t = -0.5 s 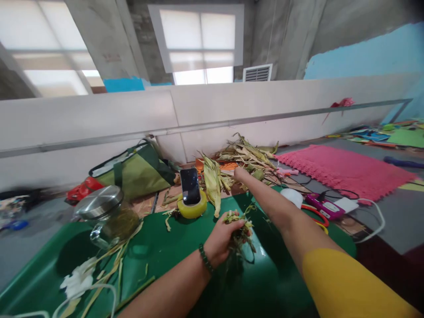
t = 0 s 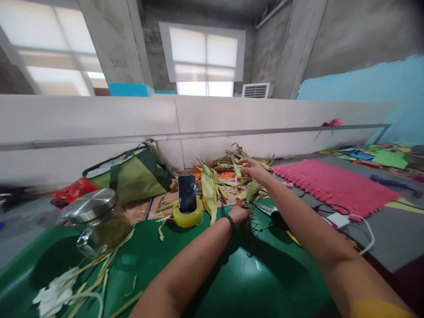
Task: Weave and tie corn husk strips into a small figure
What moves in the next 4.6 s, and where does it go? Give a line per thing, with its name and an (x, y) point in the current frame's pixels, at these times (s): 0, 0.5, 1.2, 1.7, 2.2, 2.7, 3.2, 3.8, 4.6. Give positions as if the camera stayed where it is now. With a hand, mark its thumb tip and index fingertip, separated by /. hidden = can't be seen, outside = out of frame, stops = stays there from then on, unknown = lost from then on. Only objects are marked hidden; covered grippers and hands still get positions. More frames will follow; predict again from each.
bunch of corn husk scraps: (247, 216) (239, 219) stops
narrow corn husk leaf: (237, 170) (254, 179) (181, 206) (176, 213) (193, 217) (183, 229) (182, 226) (191, 212) (192, 212)
left hand: (255, 212)/(252, 200) (245, 195)/(245, 196) (190, 214)/(186, 211) (189, 215)/(188, 215) (199, 226)/(191, 233) (178, 213)/(174, 223) (171, 206)/(168, 219) (197, 226)/(192, 231) (195, 228)/(192, 232)
right hand: (238, 171)/(238, 165) (258, 179)/(260, 167) (224, 215)/(227, 212) (250, 225)/(260, 230) (281, 280)/(279, 274) (182, 247)/(192, 254) (186, 242)/(190, 252) (194, 226)/(199, 231) (195, 228)/(198, 233)

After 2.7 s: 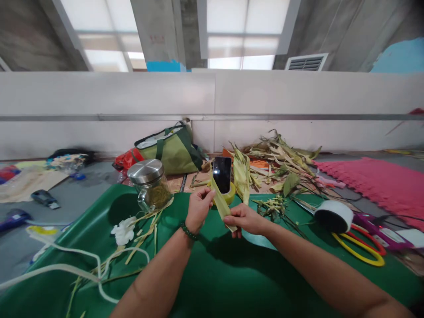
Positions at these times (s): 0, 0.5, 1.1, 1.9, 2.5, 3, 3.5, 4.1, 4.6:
narrow corn husk leaf: (222, 205) (220, 202) (228, 191) (228, 191) (228, 189) (211, 197) (213, 192) (228, 195) (227, 193)
left hand: (219, 189)/(213, 198) (210, 182)/(206, 193) (235, 206)/(228, 209) (231, 207)/(227, 209) (230, 207)/(226, 210) (213, 196)/(211, 197) (220, 196)/(218, 195) (235, 209)/(232, 209) (235, 209)/(234, 214)
right hand: (222, 221)/(228, 229) (225, 217)/(226, 227) (230, 204)/(234, 210) (230, 206)/(232, 212) (230, 208)/(232, 214) (299, 203)/(288, 212) unknown

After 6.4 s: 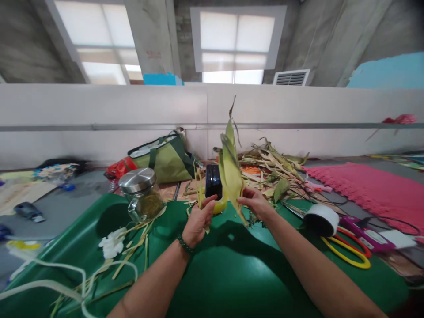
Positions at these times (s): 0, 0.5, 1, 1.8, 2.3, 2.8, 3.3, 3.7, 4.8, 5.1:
narrow corn husk leaf: (200, 194) (203, 198) (203, 195) (190, 193) (192, 193) (186, 203) (194, 198) (202, 189) (213, 197) (225, 201)
whole corn husk with stem: (231, 170) (226, 183) (226, 187) (236, 180) (263, 179) (321, 109) (257, 176) stops
wide pale corn husk leaf: hidden hidden (212, 195) (206, 197) (206, 201) (209, 216) (212, 202) (231, 190) (230, 210) (241, 198)
left hand: (216, 199)/(216, 201) (220, 201)/(214, 215) (221, 201)/(209, 210) (210, 194)/(203, 205) (210, 192)/(207, 200) (207, 206)/(210, 211) (211, 193)/(210, 201) (220, 191)/(217, 197) (236, 213)/(228, 214) (246, 225)/(237, 223)
right hand: (237, 200)/(235, 194) (221, 208)/(224, 198) (232, 202)/(226, 196) (243, 190)/(236, 188) (258, 175)/(256, 177) (300, 118)/(300, 119) (223, 211)/(228, 215) (241, 204)/(246, 218) (237, 226)/(240, 226) (234, 213)/(237, 219)

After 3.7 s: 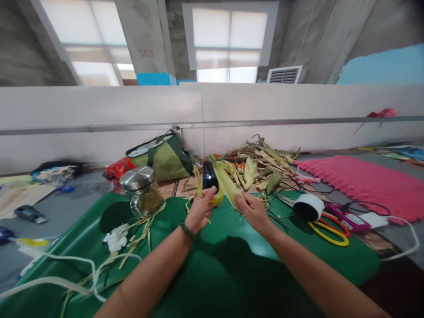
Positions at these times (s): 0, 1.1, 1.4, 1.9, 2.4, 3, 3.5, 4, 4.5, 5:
white thread spool: (308, 208) (308, 208) (308, 208) (308, 208) (308, 208) (306, 207) (286, 194) (289, 213) (267, 186) (267, 204)
narrow corn husk leaf: (199, 184) (210, 190) (220, 194) (221, 197) (208, 190) (202, 187) (202, 188) (201, 186) stops
wide pale corn husk leaf: (226, 184) (226, 202) (236, 191) (230, 205) (219, 198) (214, 198) (215, 197) (213, 196) stops
left hand: (216, 184)/(214, 191) (231, 204)/(224, 206) (240, 214)/(233, 213) (239, 215)/(236, 212) (226, 200)/(223, 202) (219, 197)/(216, 199) (219, 197)/(217, 199) (219, 196)/(216, 198) (217, 194)/(212, 197) (216, 194)/(211, 197)
right hand: (235, 196)/(240, 208) (232, 216)/(235, 217) (229, 205)/(232, 210) (230, 220)/(226, 210) (318, 215)/(327, 209) (306, 201)/(313, 196) (289, 198)/(287, 194) (295, 214)/(292, 204) (265, 187)/(266, 179) (304, 208)/(297, 203)

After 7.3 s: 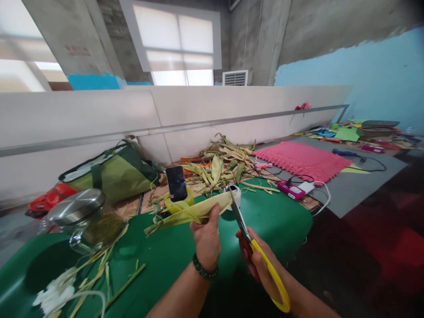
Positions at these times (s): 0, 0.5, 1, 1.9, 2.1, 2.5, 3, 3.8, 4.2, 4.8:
red and yellow scissors: (252, 243) (277, 213) (271, 213) stops
narrow corn husk leaf: (187, 211) (183, 199) (187, 201) (160, 214) (157, 216) (151, 220) stops
wide pale corn husk leaf: (201, 208) (201, 204) (198, 210) (193, 194) (188, 201) stops
left hand: (217, 204)/(214, 207) (215, 203)/(204, 209) (209, 222)/(205, 217) (165, 222)/(157, 220) (180, 216)/(175, 213) (190, 214)/(187, 218) (183, 210)/(183, 217) (191, 218)/(191, 217) (191, 219)/(192, 216) (189, 220)/(190, 222)
right hand: (257, 251)/(237, 240) (264, 214)/(268, 214) (228, 217)/(226, 201) (190, 211)/(192, 211) (186, 218)/(191, 219) (189, 214)/(192, 213) (191, 211)/(195, 212) (191, 219)/(190, 220) (191, 218)/(192, 219) (191, 219)/(192, 223)

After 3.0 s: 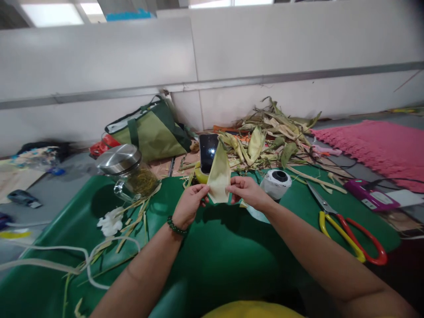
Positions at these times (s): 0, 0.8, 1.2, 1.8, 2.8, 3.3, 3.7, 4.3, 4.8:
wide pale corn husk leaf: (219, 175) (216, 176) (218, 174) (218, 176) (211, 176) (207, 177) (218, 174) (215, 175) (214, 171)
yellow-green corn husk strip: hidden hidden hidden hidden (179, 173) (188, 198) (188, 180) (198, 176) (201, 175)
left hand: (215, 185)/(213, 192) (222, 196)/(222, 194) (222, 197)/(223, 194) (219, 197)/(219, 198) (190, 179)/(185, 183) (217, 202)/(215, 202) (209, 195)/(206, 191) (218, 191)/(208, 194) (221, 194)/(218, 193)
right hand: (224, 189)/(227, 190) (221, 197)/(220, 196) (222, 196)/(222, 196) (221, 196)/(222, 200) unknown

